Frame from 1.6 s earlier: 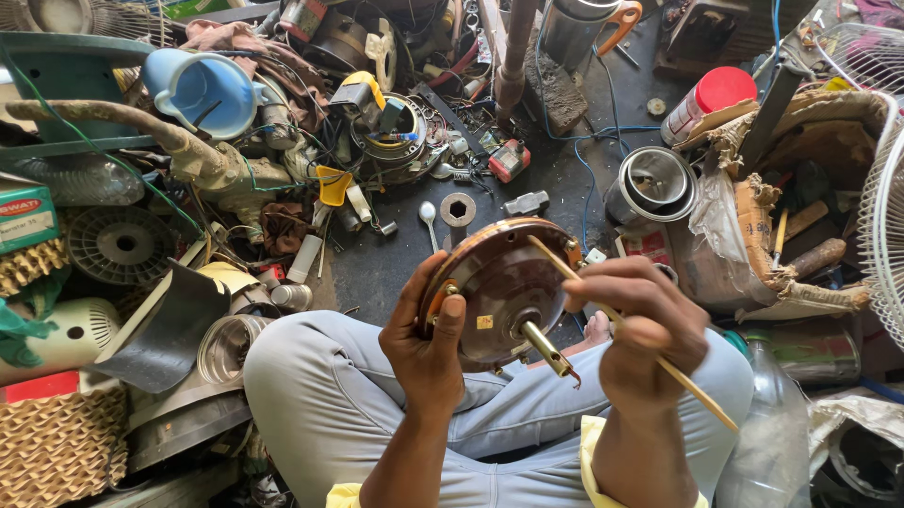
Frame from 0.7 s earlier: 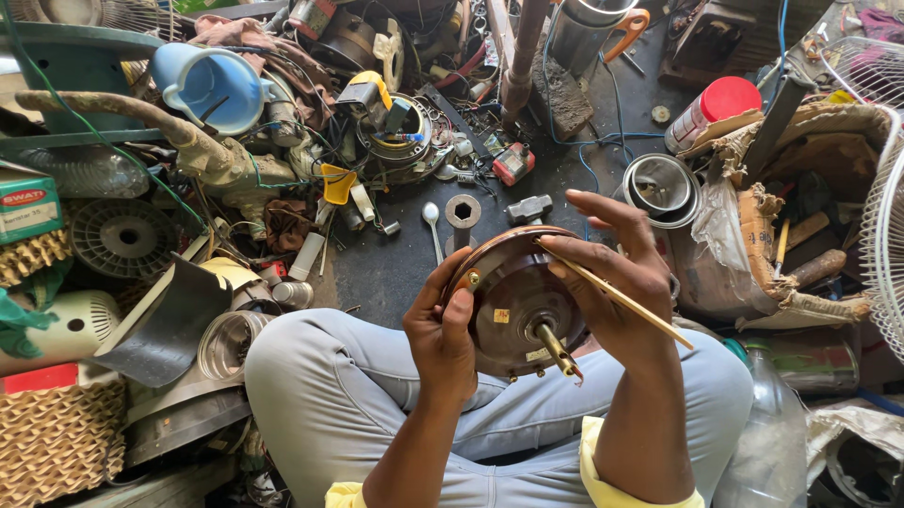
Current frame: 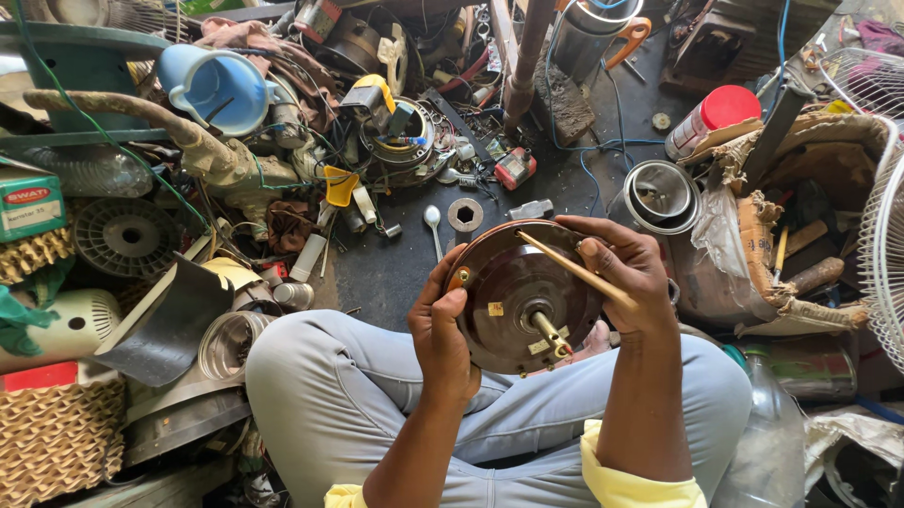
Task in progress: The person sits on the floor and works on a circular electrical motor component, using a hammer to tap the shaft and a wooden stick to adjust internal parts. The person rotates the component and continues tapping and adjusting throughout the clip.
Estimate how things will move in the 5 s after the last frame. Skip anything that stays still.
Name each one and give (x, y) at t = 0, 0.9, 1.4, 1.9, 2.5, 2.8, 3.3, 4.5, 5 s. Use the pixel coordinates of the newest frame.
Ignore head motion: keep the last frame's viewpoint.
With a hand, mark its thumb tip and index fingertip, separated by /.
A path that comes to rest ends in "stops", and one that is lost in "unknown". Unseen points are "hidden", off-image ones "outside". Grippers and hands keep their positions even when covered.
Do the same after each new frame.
round brown fan motor with shaft: (527, 298) (533, 301) (539, 300) (530, 312) (508, 285) (508, 288) (507, 288) (515, 306) (522, 304)
thin wooden stick: (576, 268) (467, 299) (463, 292) (478, 347) (487, 348) (511, 317) (519, 308) (544, 287) (559, 238)
left hand: (459, 294)/(465, 252) (475, 317)/(472, 249) (457, 287)/(495, 246) (458, 285)/(515, 264) (441, 282)/(494, 272) (442, 283)/(493, 273) (443, 284)/(493, 281) (447, 283)/(501, 271) (466, 262)/(511, 258)
right hand: (588, 242)/(567, 221) (587, 239)/(576, 220) (583, 239)/(581, 224) (566, 300)/(554, 264) (479, 336)/(467, 317) (492, 311)/(484, 296) (494, 307)/(489, 294) (538, 307)/(533, 247) (517, 260)/(513, 233)

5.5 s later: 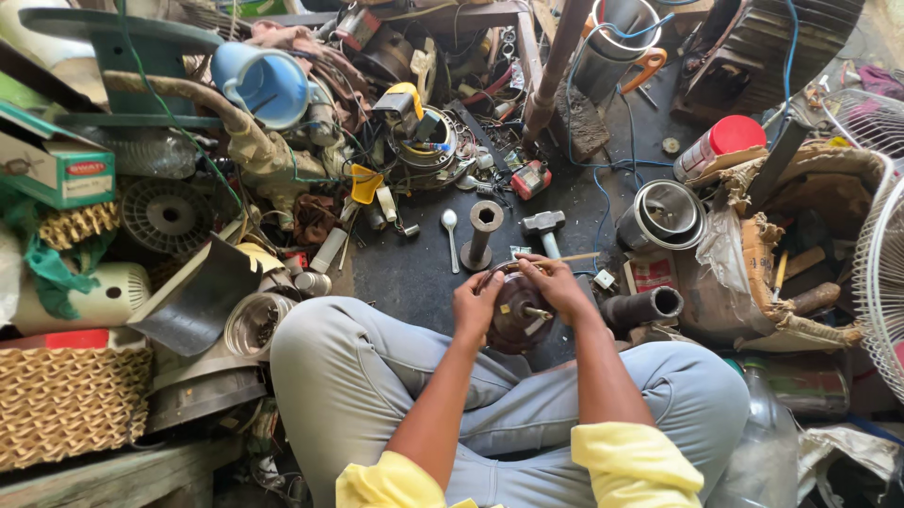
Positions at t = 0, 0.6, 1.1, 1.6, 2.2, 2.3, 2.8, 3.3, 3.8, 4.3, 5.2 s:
round brown fan motor with shaft: (518, 309) (518, 309) (517, 310) (516, 309) (519, 308) (518, 307) (516, 307) (516, 308) (514, 304) (513, 304) (518, 286)
thin wooden stick: (561, 260) (561, 272) (564, 263) (555, 260) (542, 263) (543, 260) (543, 263) (543, 263) (555, 272) (567, 278) (565, 278)
left hand: (499, 273)/(496, 271) (508, 268)/(496, 267) (505, 270)/(485, 275) (501, 266)/(488, 268) (489, 282)/(481, 290) (486, 281)/(480, 289) (494, 268)/(483, 275) (495, 271)/(486, 272) (482, 280)/(476, 287) (480, 276)/(477, 279) (473, 265)/(480, 259)
right hand: (520, 265)/(515, 255) (530, 267)/(534, 267) (540, 265)/(546, 268) (536, 264)/(539, 262) (534, 265)/(537, 261) (535, 265)/(537, 262) (536, 265)/(539, 263) (535, 267)/(538, 264) (538, 279)/(538, 269) (545, 293)/(543, 283) (554, 274)/(548, 265)

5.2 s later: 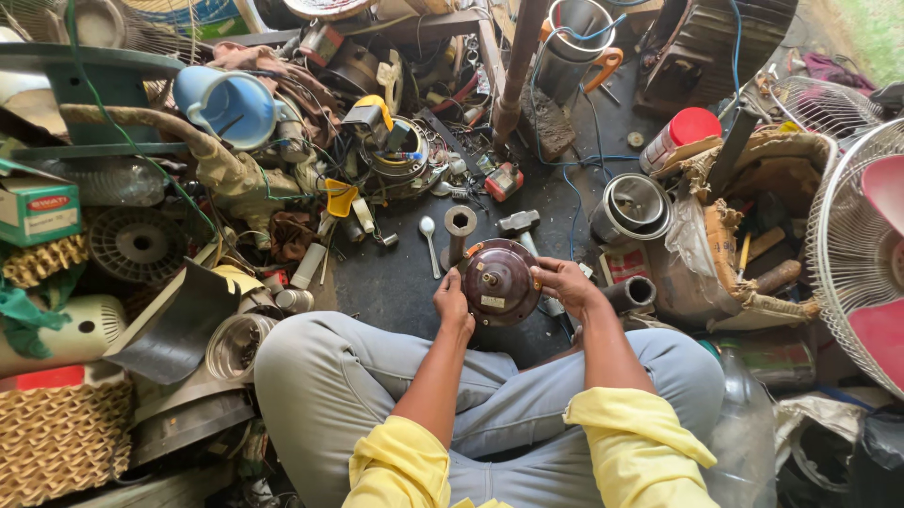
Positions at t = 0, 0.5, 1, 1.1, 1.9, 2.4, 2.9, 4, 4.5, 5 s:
round brown fan motor with shaft: (499, 282) (508, 274) (511, 275) (507, 280) (501, 293) (501, 294) (502, 295) (504, 295) stops
thin wooden stick: (544, 271) (533, 247) (523, 235) (527, 245) hidden hidden hidden (561, 246) (538, 252) (517, 258)
left hand: (453, 264)/(461, 258) (469, 259)/(471, 252) (471, 262)/(475, 253) (472, 262)/(474, 253) (472, 267)/(474, 259) (469, 263)/(469, 261) (475, 265)/(472, 263) (473, 267)/(470, 267) (474, 268)/(470, 268) (515, 261)/(510, 256)
right hand: (533, 268)/(527, 259) (543, 259)/(539, 255) (542, 259)/(537, 259) (536, 265)/(531, 268) (520, 254)/(522, 249) (522, 255)/(522, 248) (528, 260)/(531, 257) (540, 248)/(545, 240) (545, 247)/(548, 244) (531, 261)/(528, 254)

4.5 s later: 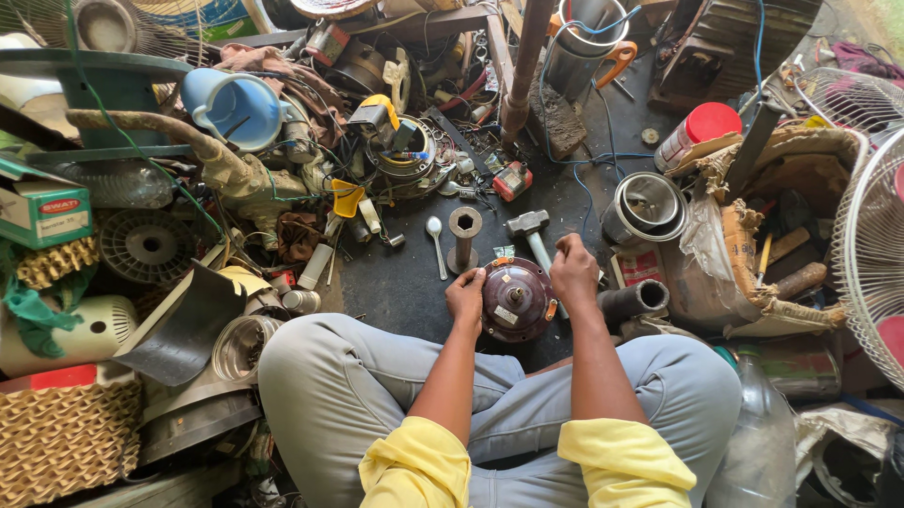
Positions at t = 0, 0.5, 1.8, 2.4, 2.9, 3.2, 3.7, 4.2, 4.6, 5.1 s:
thin wooden stick: (549, 254) (525, 260) (560, 232) stops
left hand: (483, 270)/(479, 270) (525, 264)/(519, 258) (481, 261)/(493, 274) (485, 254)/(537, 249) (460, 261)/(525, 254) (460, 262)/(519, 257) (464, 264)/(518, 259) (488, 275)/(507, 273) (483, 278)/(487, 280) (486, 277)/(486, 281)
right hand: (557, 249)/(560, 245) (542, 263)/(539, 256) (552, 256)/(550, 259) (572, 240)/(556, 232) (542, 244)/(533, 243) (536, 245)/(530, 246) (532, 247)/(527, 251) (543, 257)/(545, 260) (533, 270)/(533, 269) (530, 274)/(531, 271)

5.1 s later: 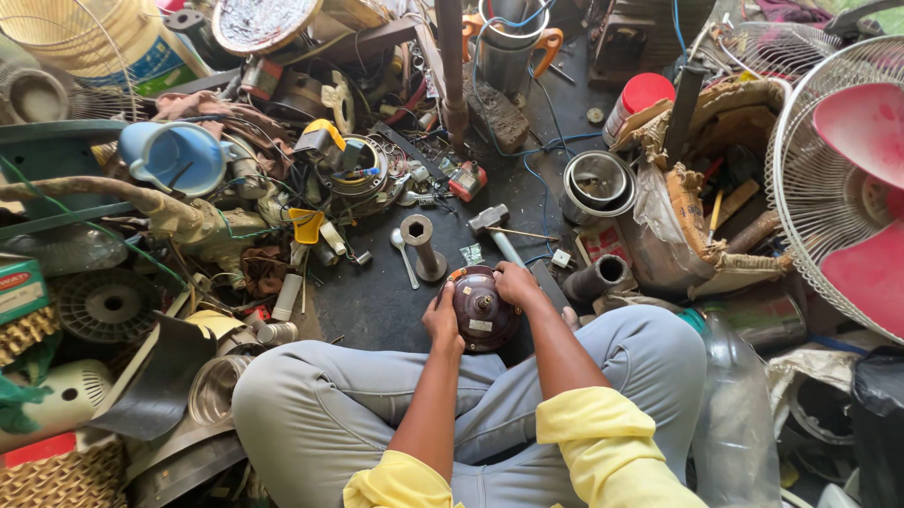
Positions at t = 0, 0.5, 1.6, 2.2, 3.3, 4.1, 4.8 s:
round brown fan motor with shaft: (480, 308) (475, 305) (466, 248) stops
left hand: (448, 283)/(451, 286) (450, 288)/(439, 281) outside outside unknown
right hand: (493, 272)/(495, 269) (494, 272)/(498, 269) outside outside unknown

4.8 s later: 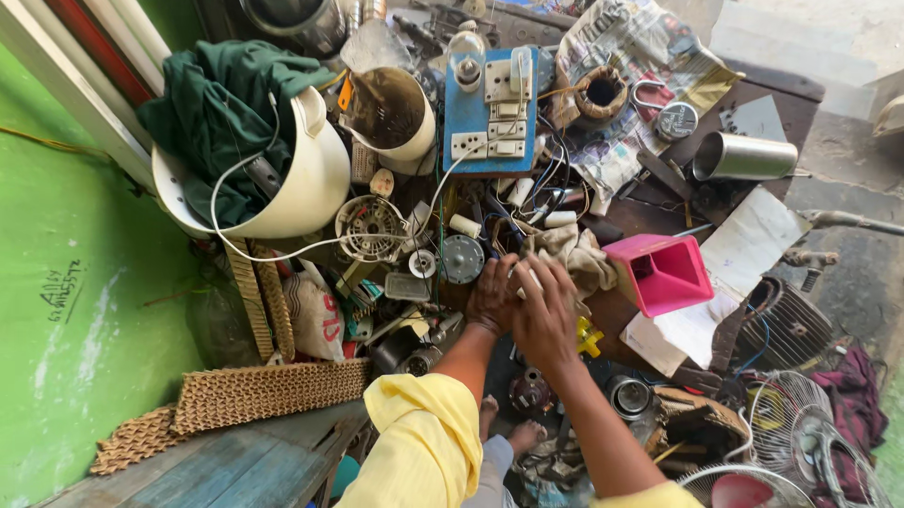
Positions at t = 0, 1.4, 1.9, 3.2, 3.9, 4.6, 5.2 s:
beige cloth rag: (565, 260) (553, 281) (553, 281) (553, 281) (553, 281) (553, 281) hidden
left hand: (526, 291)/(525, 262) (520, 304)/(517, 281) (522, 310)/(517, 281) (519, 304)/(511, 276) (520, 300)/(512, 273) (497, 299)/(483, 267) (530, 367)/(517, 352)
right hand: (528, 298)/(531, 262) (566, 301)/(572, 289) (681, 211)/(669, 194) (663, 204)/(652, 195) (690, 268)/(698, 266) (583, 427)/(587, 419) (542, 435)/(541, 429)

